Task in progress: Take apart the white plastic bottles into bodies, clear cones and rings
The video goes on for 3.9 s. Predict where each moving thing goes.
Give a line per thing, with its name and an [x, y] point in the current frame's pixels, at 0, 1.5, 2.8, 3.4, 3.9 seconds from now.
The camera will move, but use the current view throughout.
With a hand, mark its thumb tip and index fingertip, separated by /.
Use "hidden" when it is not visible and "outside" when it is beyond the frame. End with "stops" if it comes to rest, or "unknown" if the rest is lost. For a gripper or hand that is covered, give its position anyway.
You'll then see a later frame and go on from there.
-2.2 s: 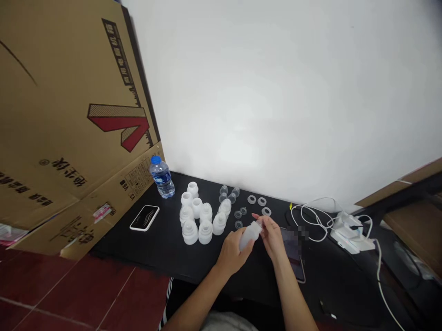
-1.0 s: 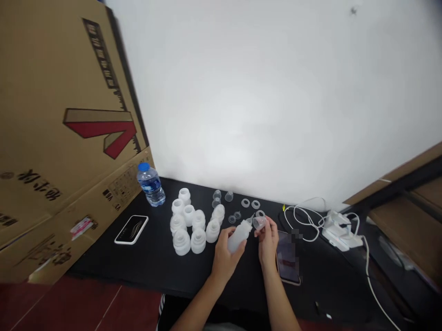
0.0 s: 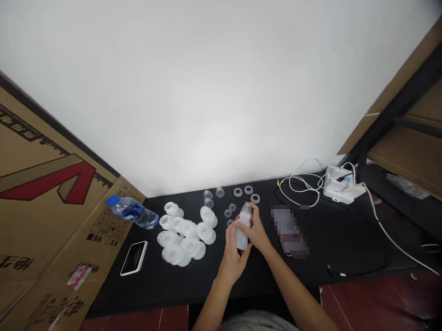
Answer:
white plastic bottle: [242, 232] [223, 237] [212, 241] stops
clear cone cap: [246, 212] [221, 232] hidden [210, 238] [210, 238]
translucent plastic ring: [256, 199] [256, 199] [256, 199] [257, 204] [236, 213]
clear pointed nozzle: [230, 223] hidden hidden [249, 229] [249, 215]
left hand: [246, 242]/[237, 221] [205, 229]/[201, 219] [249, 211]/[254, 209] [262, 206]/[257, 207] [237, 215]/[238, 215]
right hand: [237, 222]/[245, 204] [222, 245]/[220, 228] unknown

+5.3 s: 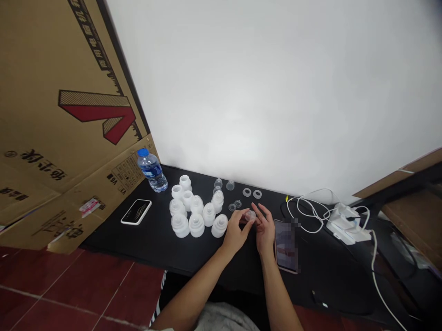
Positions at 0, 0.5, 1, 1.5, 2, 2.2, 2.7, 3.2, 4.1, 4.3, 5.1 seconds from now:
white plastic bottle: [185, 183] [185, 183] [185, 183] [185, 183] [185, 183] [185, 183] [186, 184] [200, 168] [236, 213] [234, 229] [235, 226]
left hand: [253, 220]/[250, 210] [244, 213]/[247, 210] [248, 218]/[251, 216] [250, 227]/[253, 215] [233, 236]/[233, 220] [237, 242]/[241, 231] [188, 181]/[190, 173] [202, 172]/[201, 164] [247, 221]/[238, 205] [242, 231]/[237, 215] [241, 227]/[238, 218]
right hand: [260, 215]/[258, 206] [248, 216]/[250, 215] [252, 218]/[253, 220] [255, 218]/[253, 210] [253, 219]/[248, 212] [253, 219]/[248, 212] [254, 219]/[248, 213] [253, 219]/[248, 212] [255, 214]/[245, 218] [257, 213]/[252, 209] [257, 213]/[253, 216]

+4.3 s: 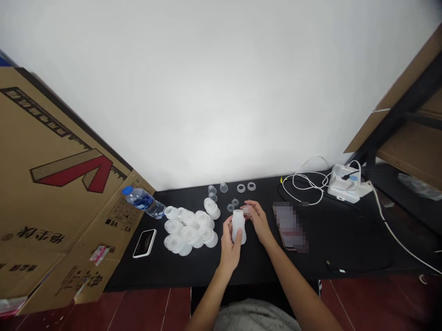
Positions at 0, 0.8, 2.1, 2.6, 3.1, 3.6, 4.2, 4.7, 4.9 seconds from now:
right hand: [248, 206]/[245, 203] [248, 206]/[247, 209] [248, 207]/[241, 203] [247, 210]/[244, 201] [245, 213]/[244, 201] [248, 210]/[241, 201] [242, 215]/[245, 205] [243, 213]/[242, 204] [244, 211]/[239, 204]

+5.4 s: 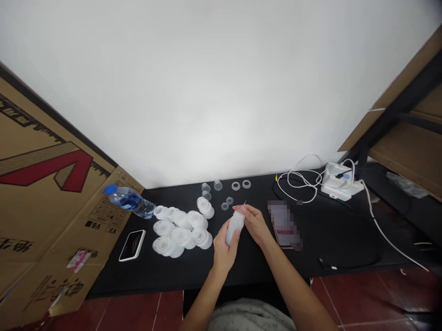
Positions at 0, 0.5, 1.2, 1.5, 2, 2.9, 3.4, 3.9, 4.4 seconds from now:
white plastic bottle: [234, 228] [234, 228] [235, 228] [236, 227] [235, 227] [225, 221] [226, 221] [231, 227] [233, 224]
clear cone cap: [218, 185] [218, 185] [218, 185] [218, 185] [218, 185] [215, 186] [235, 186] [245, 201] [239, 203]
translucent plastic ring: [240, 214] [239, 214] [239, 214] [240, 213] [237, 214] [221, 208] [224, 207] [238, 213] [236, 210]
clear pointed nozzle: [242, 209] [242, 209] [241, 207] [242, 208] [240, 208] [219, 203] [224, 200] [239, 208] hidden
left hand: [236, 230]/[233, 219] [237, 231]/[234, 218] [236, 230]/[234, 217] [238, 230]/[237, 220] [236, 230]/[233, 217] [232, 229]/[217, 214] [232, 228]/[219, 215] [230, 230]/[230, 220] [236, 231]/[229, 216]
right hand: [243, 208]/[237, 210] [239, 215]/[233, 208] [240, 210]/[234, 209] [242, 207]/[234, 209] [235, 215]/[233, 209] [218, 186]/[213, 181] [235, 188]/[238, 178] [250, 198]/[251, 195] [233, 215]/[242, 196]

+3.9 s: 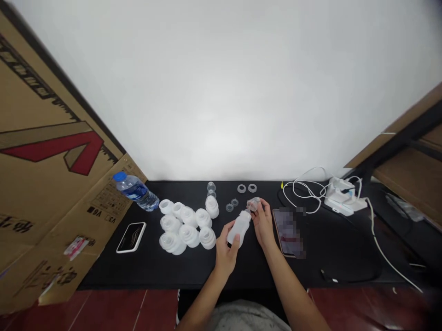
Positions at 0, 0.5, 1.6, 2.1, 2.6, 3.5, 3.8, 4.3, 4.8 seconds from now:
white plastic bottle: [238, 229] [240, 226] [237, 229] [238, 227] [241, 225] [240, 222] [245, 217] [237, 217] [220, 228]
clear cone cap: [253, 204] [248, 206] [245, 211] [246, 209] [249, 208] [246, 204] [252, 200] [240, 211] [221, 224]
translucent plastic ring: [246, 216] [245, 213] [242, 217] [243, 215] [246, 213] [245, 209] [250, 206] [239, 213] [221, 226]
left hand: [238, 232]/[237, 222] [243, 233]/[235, 218] [239, 231]/[234, 217] [238, 230]/[234, 217] [243, 231]/[237, 216] [242, 231]/[235, 214] [241, 234]/[236, 216] [242, 256]/[249, 262] [242, 256]/[250, 262]
right hand: [259, 203]/[259, 200] [242, 218]/[250, 199] [237, 222]/[246, 203] [239, 220]/[246, 201] [248, 212]/[248, 202] [241, 218]/[237, 203] [247, 212]/[242, 208] [235, 222]/[238, 212] [218, 236]/[220, 225]

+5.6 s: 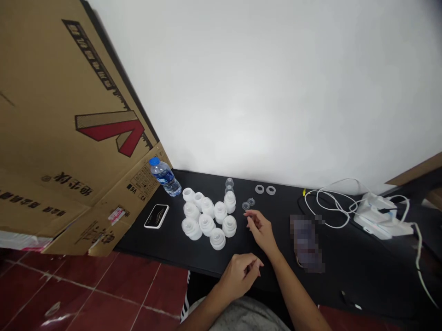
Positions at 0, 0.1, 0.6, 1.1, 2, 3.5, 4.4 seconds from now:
translucent plastic ring: [260, 189] [260, 189] [260, 194] [262, 237] [253, 241] [258, 232] [253, 231]
clear pointed nozzle: [251, 201] [251, 201] [251, 201] [251, 201] [266, 229] [256, 228] [254, 229]
left hand: [259, 262]/[264, 270] [259, 262]/[263, 270] [261, 259]/[264, 268] [261, 245]/[267, 228] [247, 233]/[254, 246] [258, 236]/[260, 229] [251, 232]/[252, 227]
right hand: [249, 218]/[245, 213] [258, 211]/[255, 208] [261, 197]/[258, 195] [262, 243]/[264, 246] [268, 220]/[269, 223] [261, 231]/[259, 229] [256, 239]/[251, 222]

